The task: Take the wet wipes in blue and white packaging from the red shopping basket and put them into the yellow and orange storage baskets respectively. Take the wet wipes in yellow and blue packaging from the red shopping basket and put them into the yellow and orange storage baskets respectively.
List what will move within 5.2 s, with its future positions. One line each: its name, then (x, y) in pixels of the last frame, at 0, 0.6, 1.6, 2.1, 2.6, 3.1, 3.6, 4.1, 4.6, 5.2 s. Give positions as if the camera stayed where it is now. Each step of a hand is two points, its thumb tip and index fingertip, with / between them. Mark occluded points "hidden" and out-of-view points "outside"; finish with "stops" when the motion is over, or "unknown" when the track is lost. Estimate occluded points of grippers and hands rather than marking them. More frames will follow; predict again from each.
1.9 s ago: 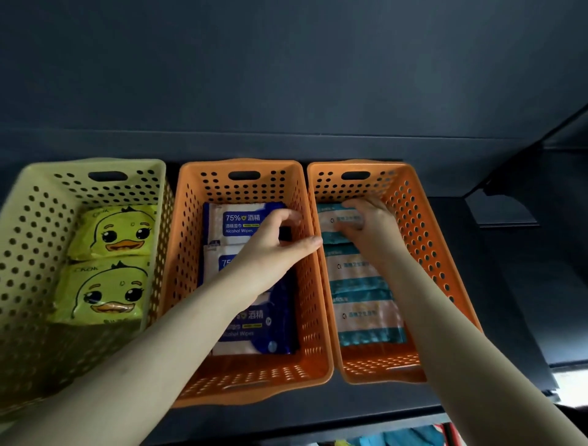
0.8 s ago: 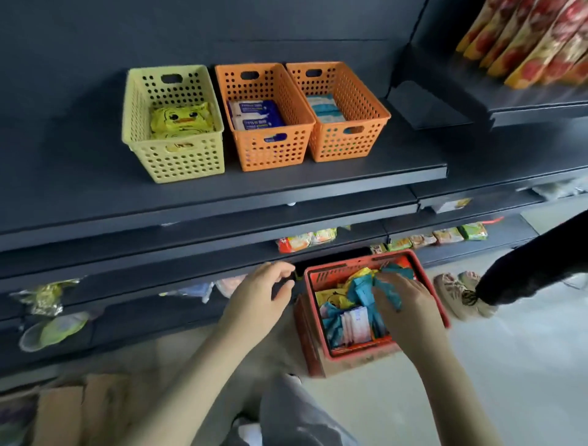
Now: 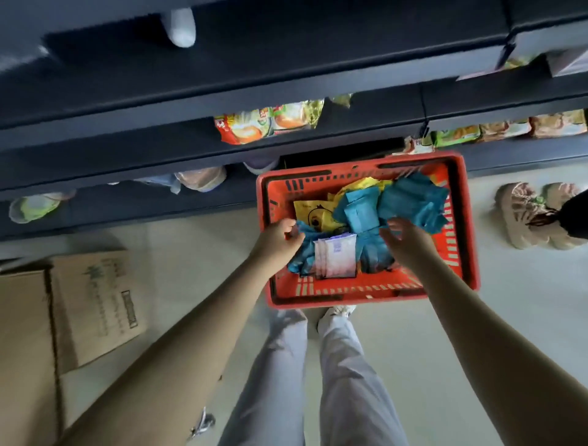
yellow duck wet wipes pack: (318, 216) (325, 216) (323, 192) (138, 94) hidden hidden hidden hidden hidden hidden
teal and white wet wipes pack: (404, 206) (402, 211) (382, 192) (391, 46) hidden hidden hidden outside outside outside
left hand: (304, 231)/(295, 221) (321, 208)/(316, 195) (312, 185)/(308, 189) (61, 116)/(84, 147) unknown
right hand: (380, 229)/(387, 221) (367, 218)/(375, 208) (388, 185)/(386, 192) outside unknown

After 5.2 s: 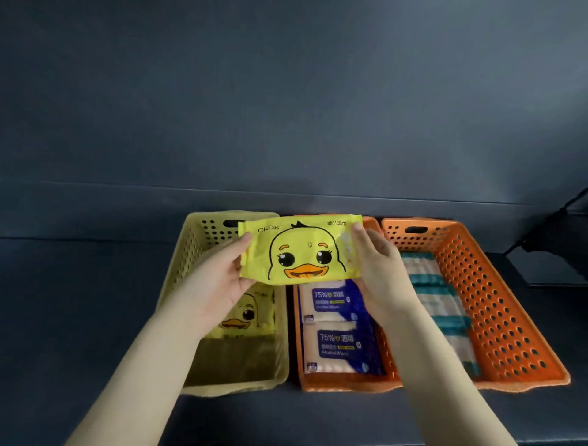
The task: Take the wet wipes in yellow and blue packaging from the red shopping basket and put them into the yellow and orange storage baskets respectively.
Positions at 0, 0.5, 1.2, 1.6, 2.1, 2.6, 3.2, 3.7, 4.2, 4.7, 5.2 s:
yellow duck wet wipes pack: (300, 249) (215, 259) (221, 295) (231, 352) (232, 361) (225, 361) (229, 366) (217, 360) stops
left hand: (252, 238)/(264, 232) (161, 241)/(175, 237) (152, 256)/(159, 232) (167, 272)/(169, 246) (169, 271)/(169, 243) (168, 273)/(170, 244) (169, 271)/(170, 243) (194, 339)/(201, 302) outside outside outside
right hand: (351, 221)/(337, 228) (275, 237)/(263, 269) (225, 277)/(224, 269) (221, 322)/(222, 312) (225, 338)/(217, 328) (211, 345)/(211, 323) (210, 360)/(213, 333) outside/(336, 430) outside outside outside

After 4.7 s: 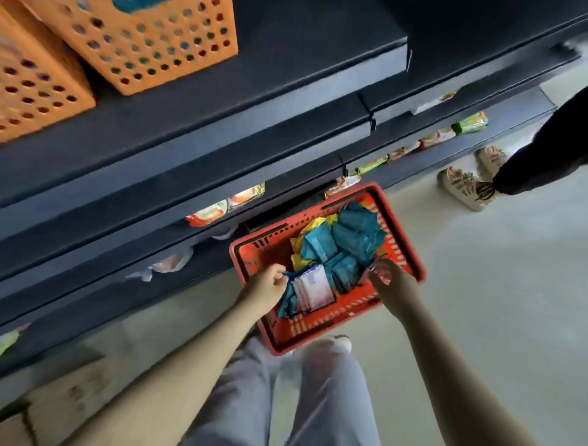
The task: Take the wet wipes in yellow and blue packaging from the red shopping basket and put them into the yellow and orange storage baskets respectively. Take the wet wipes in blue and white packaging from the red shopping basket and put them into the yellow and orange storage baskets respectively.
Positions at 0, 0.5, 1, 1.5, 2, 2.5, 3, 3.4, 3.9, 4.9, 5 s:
blue and white alcohol wipes pack: (316, 287) (317, 287) (319, 287) (232, 309) outside outside outside outside outside outside outside
teal and white wet wipes pack: (350, 240) (349, 235) (352, 243) (268, 280) outside outside outside outside (170, 40) outside outside
left hand: (285, 278)/(284, 271) (304, 284)/(302, 283) (310, 280)/(312, 281) (202, 303)/(217, 287) unknown
right hand: (370, 277)/(373, 266) (351, 241)/(355, 230) (355, 243)/(359, 248) (289, 280)/(276, 248) unknown

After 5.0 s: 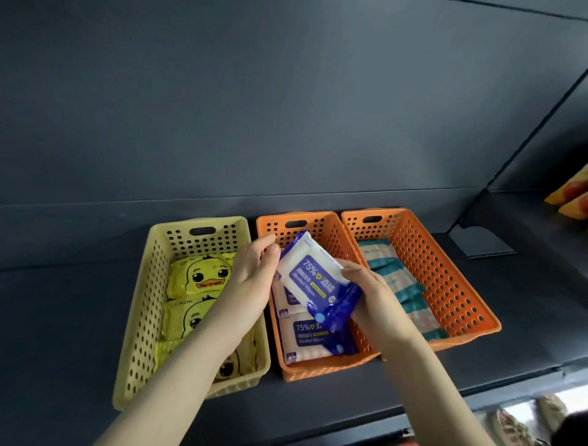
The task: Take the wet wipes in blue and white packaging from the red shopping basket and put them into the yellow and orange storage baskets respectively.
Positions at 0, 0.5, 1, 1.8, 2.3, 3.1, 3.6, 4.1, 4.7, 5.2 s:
blue and white alcohol wipes pack: (318, 280) (329, 259) (313, 251) (293, 256) (298, 257) stops
left hand: (275, 239)/(281, 227) (268, 248)/(272, 244) (268, 259)/(248, 239) (267, 254)/(251, 237) (251, 273)/(247, 256) outside outside outside outside outside
right hand: (340, 269)/(325, 260) (350, 260)/(345, 259) (329, 246)/(334, 258) (295, 258)/(297, 243) (300, 257)/(303, 245) outside outside outside outside outside

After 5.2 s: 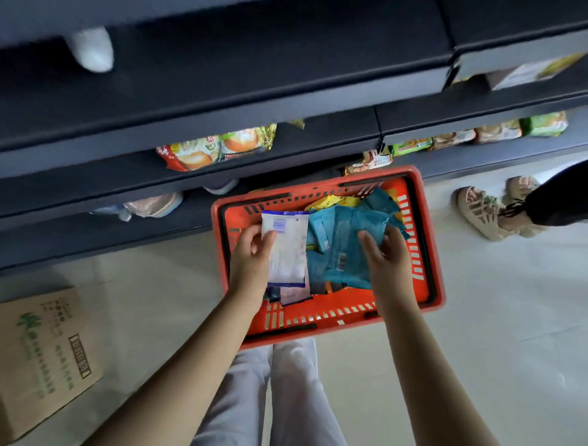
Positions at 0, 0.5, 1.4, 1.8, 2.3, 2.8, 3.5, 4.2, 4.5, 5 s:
blue and white alcohol wipes pack: (285, 248) hidden hidden hidden hidden hidden hidden hidden hidden outside
teal and white wet wipes pack: (356, 246) hidden hidden hidden hidden outside outside stops

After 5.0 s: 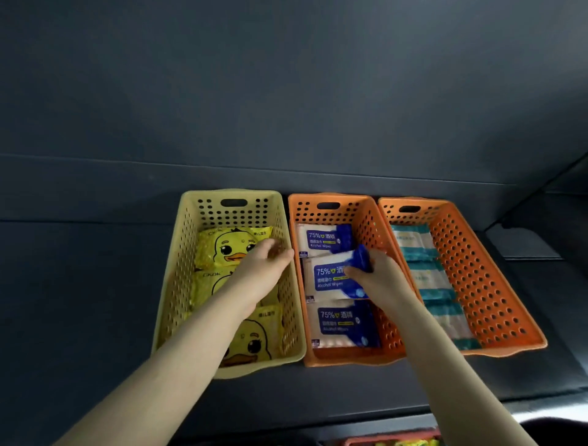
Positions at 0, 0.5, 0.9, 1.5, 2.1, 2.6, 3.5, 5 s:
left hand: (293, 246)/(281, 236) (295, 245)/(287, 239) (297, 253)/(291, 246) outside outside outside outside (248, 439)/(260, 408)
right hand: (344, 265)/(351, 258) (323, 280)/(327, 254) (324, 276)/(329, 250) outside outside outside outside outside/(425, 441)

